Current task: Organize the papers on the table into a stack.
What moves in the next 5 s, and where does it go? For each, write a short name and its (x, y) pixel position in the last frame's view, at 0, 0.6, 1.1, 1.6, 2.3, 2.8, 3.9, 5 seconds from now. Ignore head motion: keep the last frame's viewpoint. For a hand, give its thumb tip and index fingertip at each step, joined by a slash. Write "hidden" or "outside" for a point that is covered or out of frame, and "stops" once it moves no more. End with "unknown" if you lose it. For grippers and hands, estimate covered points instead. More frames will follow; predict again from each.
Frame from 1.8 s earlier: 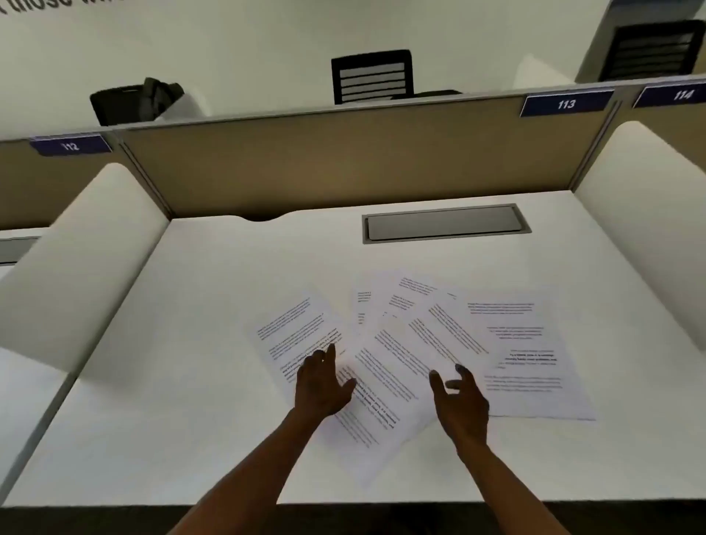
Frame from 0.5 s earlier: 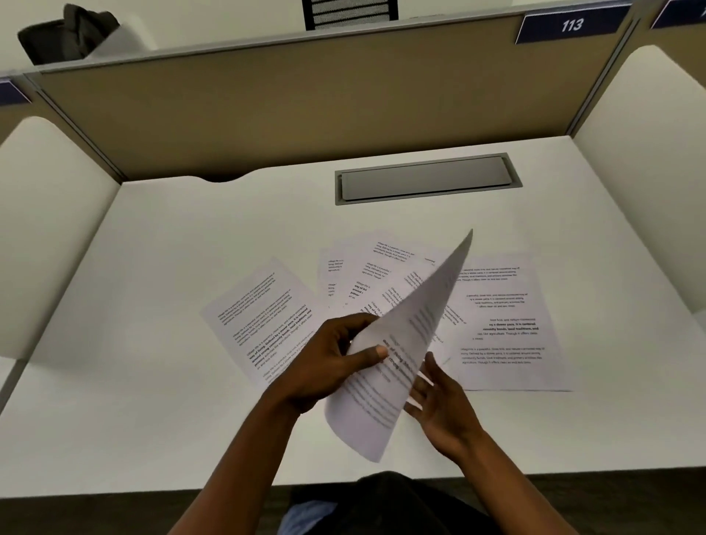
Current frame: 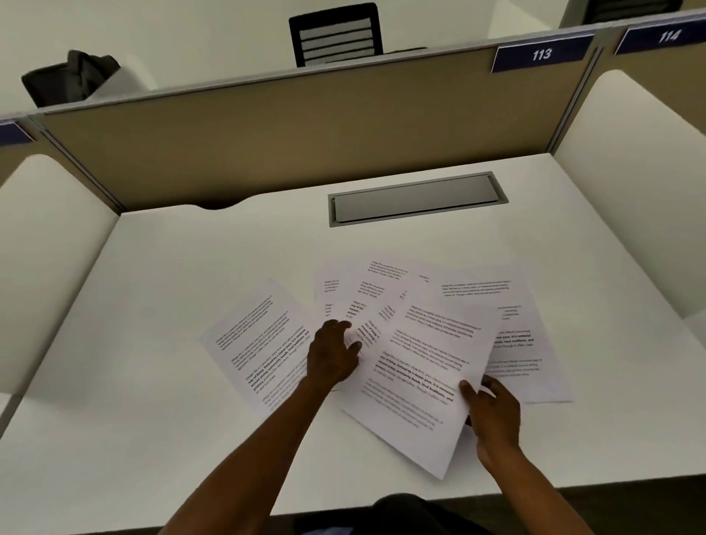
printed paper sheet: (419, 375) (422, 373) (419, 374) (414, 381) (388, 385) (382, 372) (231, 393) (218, 390)
printed paper sheet: (378, 320) (400, 304) (396, 300) (404, 295) hidden hidden hidden hidden
printed paper sheet: (263, 347) (263, 347) (263, 347) (263, 347) (263, 347) (257, 362) hidden hidden
printed paper sheet: (373, 289) (373, 289) (373, 289) (373, 289) (373, 289) (373, 289) (373, 289) (364, 330)
left hand: (361, 342)/(349, 324) (389, 333)/(364, 304) (386, 338)/(364, 313) (390, 339)/(375, 307) (332, 369)/(334, 360) (281, 415)/(268, 394) (209, 404)/(195, 402) (206, 393)/(181, 361)
right hand: (460, 383)/(468, 374) (445, 388)/(457, 382) (436, 379)/(446, 374) (434, 381)/(444, 375) (421, 377)/(424, 359) (413, 363)/(416, 339) (277, 378)/(287, 345) (328, 375)/(345, 341)

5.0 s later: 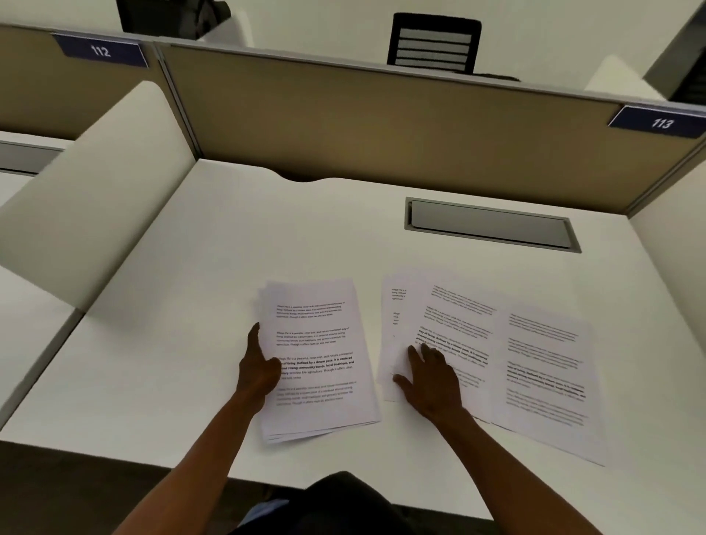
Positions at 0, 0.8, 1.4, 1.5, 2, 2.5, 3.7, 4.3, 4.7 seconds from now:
printed paper sheet: (452, 342) (452, 339) (367, 332) (342, 339) (318, 359) (316, 353) stops
overlapping printed paper sheets: (397, 309) (397, 309) (397, 309) (397, 309) (397, 309) (397, 309) (441, 339) (444, 340) (445, 344)
left hand: (280, 359)/(260, 323) (286, 361)/(264, 325) (285, 343)/(287, 344) (286, 338)/(294, 348) (277, 356)/(273, 350) (305, 355)/(283, 314) (397, 328)/(384, 325) (415, 322)/(406, 338) (422, 343)/(405, 327)
right hand: (396, 374)/(414, 345) (399, 368)/(405, 356) (357, 366)/(346, 355) (331, 376)/(321, 365) (296, 399)/(307, 357) (393, 363)/(413, 334) (419, 364)/(422, 360) (432, 356)/(441, 354) (417, 386)/(420, 368)

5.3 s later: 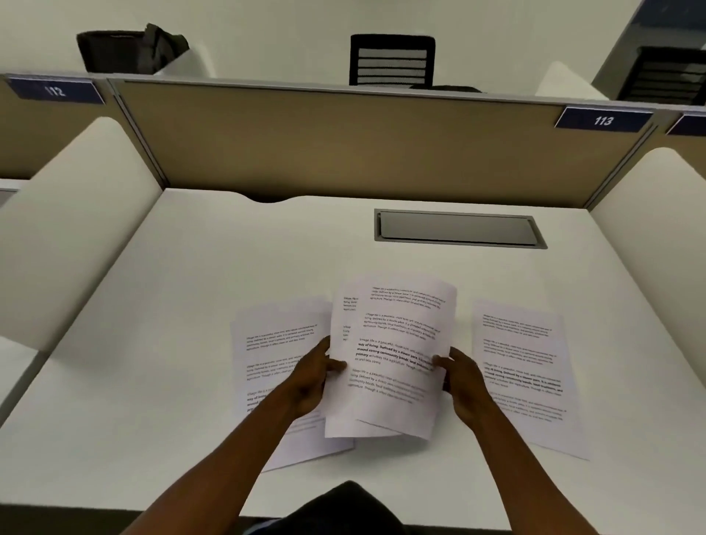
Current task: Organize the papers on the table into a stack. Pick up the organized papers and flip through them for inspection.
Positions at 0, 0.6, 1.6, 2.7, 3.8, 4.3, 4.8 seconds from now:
overlapping printed paper sheets: (392, 355) (305, 363) (287, 381) (281, 377) stops
printed paper sheet: (524, 373) (524, 373) (524, 373) (480, 374) (479, 370) (473, 360) (327, 323)
left hand: (344, 365)/(348, 339) (273, 366)/(255, 344) (263, 393)/(236, 366) (444, 426)/(440, 388) (466, 432)/(450, 385) (452, 401)/(429, 371) (295, 346)/(301, 345)
right hand: (431, 359)/(432, 346) (341, 363)/(348, 340) (321, 381)/(348, 351) (471, 387)/(504, 375) (511, 374)/(523, 380) (499, 366)/(495, 344) (357, 330)/(353, 307)

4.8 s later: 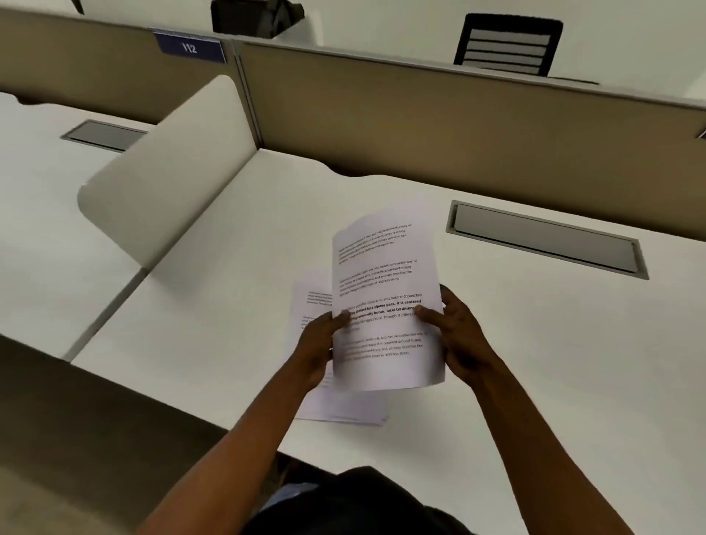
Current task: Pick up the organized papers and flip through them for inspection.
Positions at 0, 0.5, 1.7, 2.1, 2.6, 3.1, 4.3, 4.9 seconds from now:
printed paper sheet: (384, 300) (332, 335) hidden hidden hidden hidden hidden hidden
stack of printed papers: hidden hidden (338, 349) (338, 348) (337, 347) (353, 344) (377, 293) (376, 289)
left hand: (350, 313)/(355, 314) (306, 345)/(289, 335) (321, 341)/(293, 323) (319, 332)/(292, 317) (310, 323)/(299, 327) (324, 331)/(323, 303) (340, 299)/(335, 276) (335, 289)/(331, 268)
right hand: (414, 311)/(415, 289) (362, 344)/(382, 331) (359, 347)/(387, 329) (368, 357)/(388, 330) (370, 357)/(387, 331) (364, 349)/(386, 331) (401, 312)/(410, 297) (396, 313)/(409, 296)

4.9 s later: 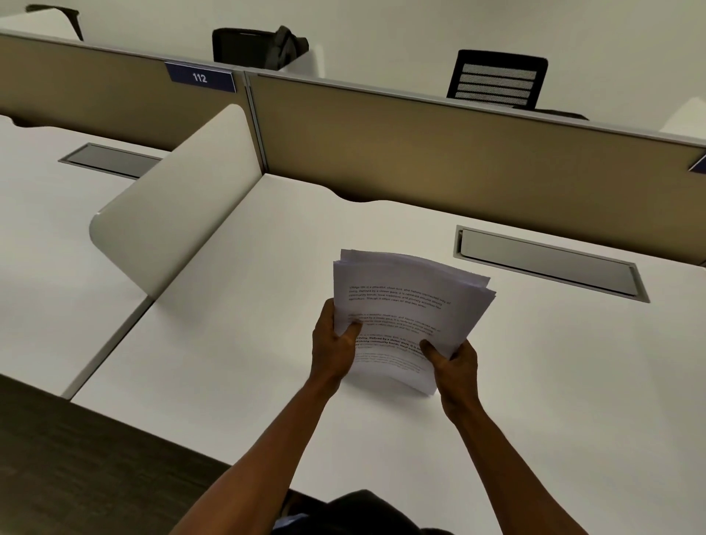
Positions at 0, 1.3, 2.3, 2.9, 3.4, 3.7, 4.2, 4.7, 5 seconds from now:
stack of printed papers: (399, 320) (397, 319) (404, 318) (381, 321) (389, 325) (383, 341) (384, 337) (389, 336) (390, 336)
left hand: (359, 320)/(354, 299) (363, 319)/(357, 300) (359, 269)/(326, 210) (330, 277)/(332, 276) (320, 311)/(326, 302) (317, 328)/(322, 320) (319, 327)/(322, 316) (330, 328)/(329, 316) (331, 330)/(331, 319)
right hand: (420, 344)/(432, 326) (418, 349)/(426, 332) (437, 311)/(429, 297) (476, 348)/(456, 319) (445, 328)/(448, 318) (435, 347)/(438, 336) (440, 348)/(445, 341) (439, 343)/(444, 334) (437, 350)/(443, 338)

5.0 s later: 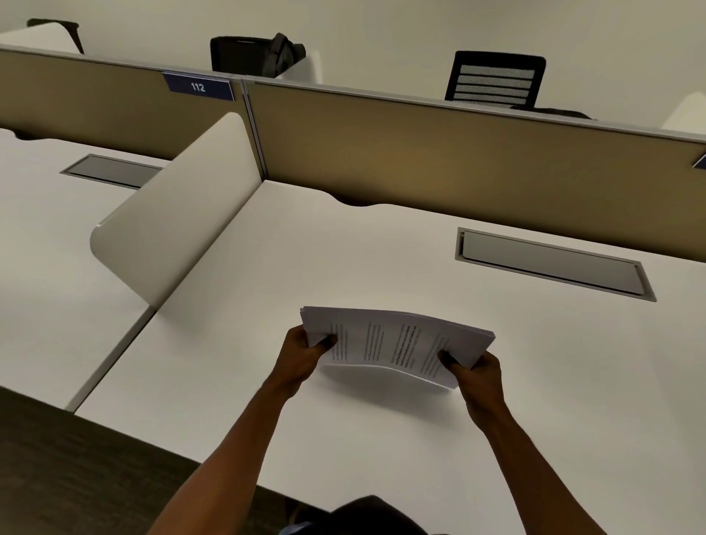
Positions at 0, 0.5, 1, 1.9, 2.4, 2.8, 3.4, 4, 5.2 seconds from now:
stack of printed papers: (393, 342) (402, 335) (387, 314) (379, 329) (381, 326) (378, 327) (405, 312) (385, 319) (378, 345)
left hand: (333, 337)/(333, 327) (325, 306)/(300, 274) (353, 289)/(358, 296) (336, 331)/(340, 318) (335, 332)/(343, 319) (333, 336)/(341, 324) (351, 276)/(315, 202) (323, 287)/(329, 290) (324, 340)/(325, 331)
right hand: (441, 355)/(447, 343) (449, 327)/(452, 316) (431, 291)/(428, 273) (415, 353)/(413, 339) (421, 344)/(419, 333) (421, 343)/(415, 330) (438, 296)/(430, 300) (482, 346)/(467, 305) (426, 370)/(433, 356)

